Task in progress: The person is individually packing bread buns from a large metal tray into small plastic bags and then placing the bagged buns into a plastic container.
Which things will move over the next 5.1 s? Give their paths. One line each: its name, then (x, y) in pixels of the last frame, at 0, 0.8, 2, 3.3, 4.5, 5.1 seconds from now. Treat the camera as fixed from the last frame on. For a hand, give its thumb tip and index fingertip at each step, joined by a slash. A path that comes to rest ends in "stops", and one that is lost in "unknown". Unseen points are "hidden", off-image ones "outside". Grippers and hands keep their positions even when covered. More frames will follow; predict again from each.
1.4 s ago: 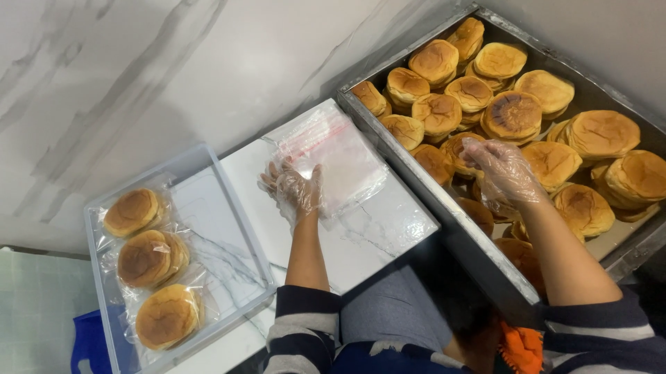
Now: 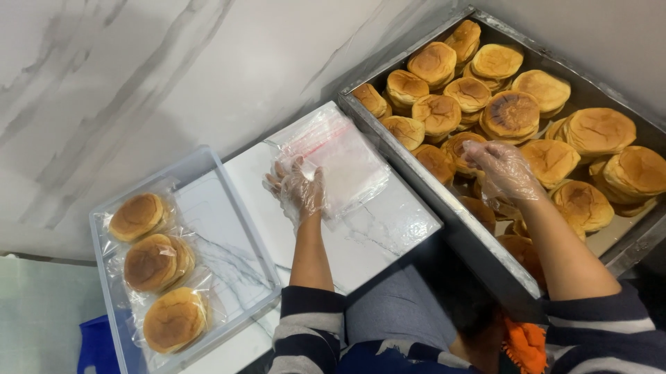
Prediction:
clear plastic bag: (337, 164) (337, 164) (337, 164) (335, 161) (414, 165) (409, 179)
left hand: (319, 170)/(296, 158) (318, 168)/(299, 158) (318, 168)/(298, 159) (298, 160)/(282, 153) (362, 152)/(369, 132) (380, 167)/(389, 144)
right hand: (470, 147)/(466, 153) (381, 179)/(379, 175) (378, 163)/(371, 158) (380, 151)/(369, 142) (455, 135)/(455, 129) (442, 152)/(447, 149)

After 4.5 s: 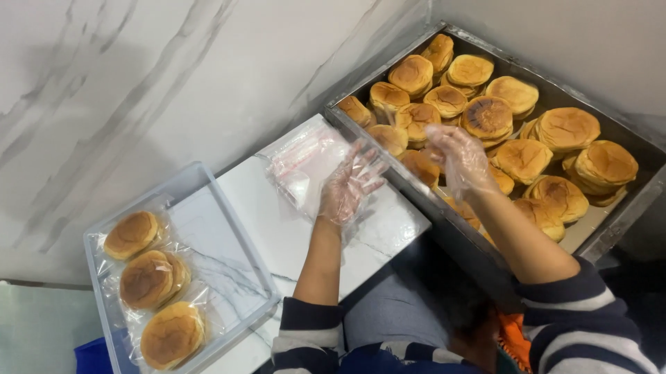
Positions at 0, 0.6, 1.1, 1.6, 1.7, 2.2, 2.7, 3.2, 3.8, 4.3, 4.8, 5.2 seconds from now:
clear plastic bag: (401, 168) (398, 182) (396, 175) (392, 171) (393, 170) (393, 170) (396, 177) (395, 190) (396, 185) (396, 193) (396, 191) (398, 196)
left hand: (351, 158)/(357, 140) (369, 171)/(376, 150) (359, 165)/(376, 153) (349, 160)/(360, 141) (349, 161)/(359, 141) (347, 160)/(359, 142) (351, 162)/(365, 143) (350, 160)/(380, 149) (340, 161)/(373, 150) (344, 163)/(374, 150) (353, 166)/(371, 146) (353, 164)/(368, 157)
right hand: (436, 138)/(436, 131) (426, 154)/(430, 151) (422, 152)/(423, 152) (417, 154)/(417, 157) (413, 160)/(410, 159) (425, 151)/(412, 157) (434, 176)/(406, 165) (430, 184)/(396, 158) (422, 156)/(393, 152) (418, 166)/(387, 167) (413, 166)/(377, 177) (425, 156)/(385, 161)

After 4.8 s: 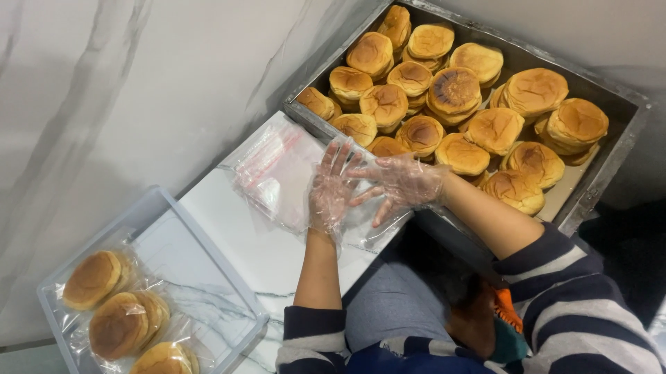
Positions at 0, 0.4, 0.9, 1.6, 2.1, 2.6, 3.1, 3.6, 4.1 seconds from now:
clear plastic bag: (366, 187) (370, 192) (380, 176) (371, 177) (370, 180) (371, 176) stops
golden bread bun: (513, 193) (513, 193) (513, 193) (513, 193) (514, 193) (515, 180) (483, 144) stops
left hand: (317, 167)/(333, 142) (318, 164)/(333, 154) (322, 159)/(339, 155) (328, 157)/(340, 154) (333, 156)/(343, 156) (335, 156)/(344, 159) (328, 154)/(338, 158) (327, 152)/(337, 152) (328, 150)/(337, 152)
right hand: (379, 159)/(345, 175) (390, 147)/(350, 157) (410, 151)/(369, 153) (508, 100)/(489, 104) (503, 172)/(516, 175) (508, 180)/(503, 159) (505, 98)/(506, 98) (505, 71)/(479, 85) (480, 108)/(498, 102)

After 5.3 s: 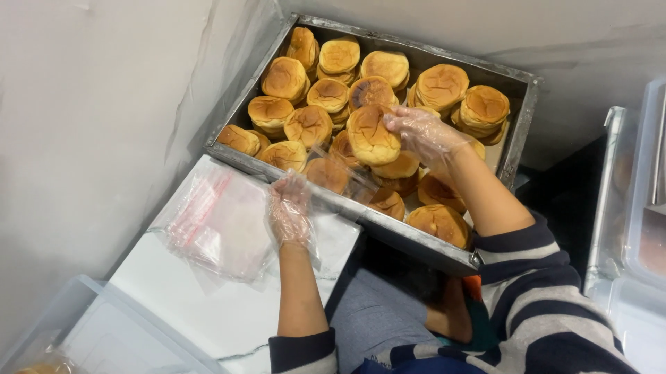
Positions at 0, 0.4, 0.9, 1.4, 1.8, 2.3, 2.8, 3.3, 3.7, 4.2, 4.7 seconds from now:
clear plastic bag: (328, 194) (334, 189) (334, 187) (332, 192) (332, 186) (331, 187) (315, 167) (321, 166) (325, 180) (328, 164) (333, 164)
golden bread bun: (374, 135) (360, 174) (350, 160) (343, 181) (341, 174) (336, 184) (311, 176) (320, 175) (329, 189) (330, 177) (336, 176)
left hand: (268, 189)/(284, 183) (270, 184)/(287, 173) (284, 197)/(287, 184) (288, 175)/(290, 167) (293, 187)/(302, 177) (310, 159)/(319, 161) (290, 177)/(293, 169) (274, 184)/(293, 168) (297, 181)/(299, 177) (302, 153)/(314, 155) (308, 153)/(315, 149)
right hand: (392, 125)/(383, 116) (364, 163)/(361, 147) (362, 148)/(360, 137) (361, 155)/(351, 143) (356, 163)/(344, 148) (346, 165)/(339, 153) (369, 110)/(351, 122) (351, 145)/(358, 144) (351, 149)/(360, 151) (363, 133)/(369, 132) (366, 135)/(370, 130)

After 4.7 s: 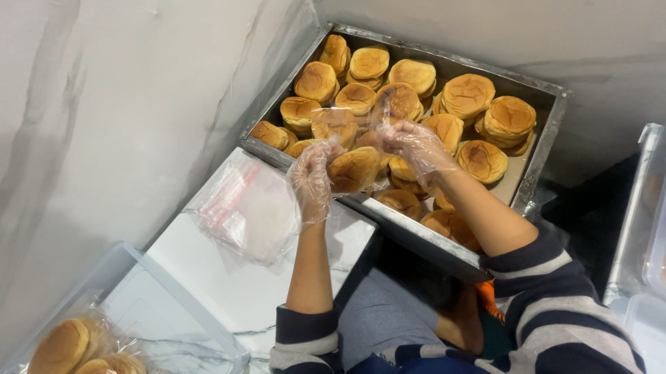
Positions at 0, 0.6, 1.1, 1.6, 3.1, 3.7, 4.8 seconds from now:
clear plastic bag: (352, 158) (347, 157) (344, 160) (340, 170) (344, 172) (360, 180) (285, 234)
golden bread bun: (354, 169) (351, 170) (349, 171) (344, 177) (345, 174) (359, 181) (287, 235)
left hand: (330, 145)/(336, 142) (316, 159)/(309, 155) (309, 163)/(303, 173) (302, 175)/(306, 183) (305, 161)/(315, 164) (321, 166)/(333, 164) (241, 228)/(251, 220)
right hand: (385, 134)/(389, 129) (383, 140)/(391, 131) (381, 141)/(378, 129) (377, 153)/(368, 145) (366, 141)/(361, 144) (373, 141)/(367, 143) (386, 118)/(372, 138)

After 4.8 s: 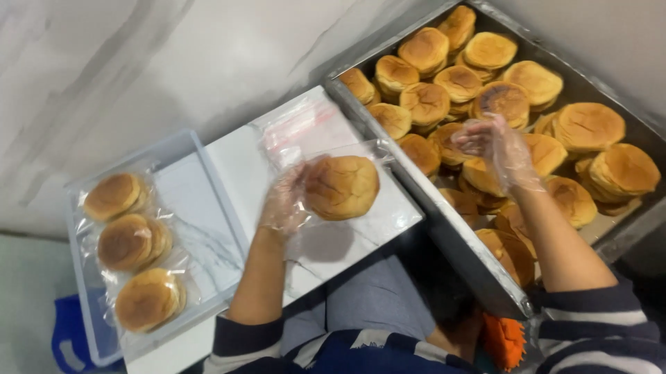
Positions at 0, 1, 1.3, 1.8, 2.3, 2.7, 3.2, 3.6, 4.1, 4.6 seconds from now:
clear plastic bag: (341, 185) (112, 311) (128, 303) (128, 303) (128, 303) (128, 303) (128, 303) (128, 303) (128, 303) hidden
golden bread bun: (341, 187) (110, 311) (127, 303) (127, 303) (127, 303) (127, 303) (127, 303) (127, 303) (127, 303) hidden
clear plastic bag: (307, 135) (307, 135) (307, 135) (307, 135) (307, 135) (307, 135) (307, 135) (323, 152) (393, 135) (413, 146)
left hand: (306, 160)/(317, 157) (94, 296)/(96, 296) (84, 305)/(89, 310) (220, 198)/(219, 187) (316, 155)/(270, 151) (308, 156)/(271, 151) (304, 157)/(283, 155) (299, 137)/(298, 138) (380, 112)/(374, 110) (404, 114)/(396, 117)
right hand: (495, 114)/(468, 129) (481, 129)/(453, 141) (478, 129)/(449, 145) (483, 120)/(452, 146) (487, 118)/(458, 140) (477, 122)/(455, 145) (470, 129)/(452, 145) (468, 129)/(453, 144) (454, 108)/(458, 78) (435, 129)/(439, 122)

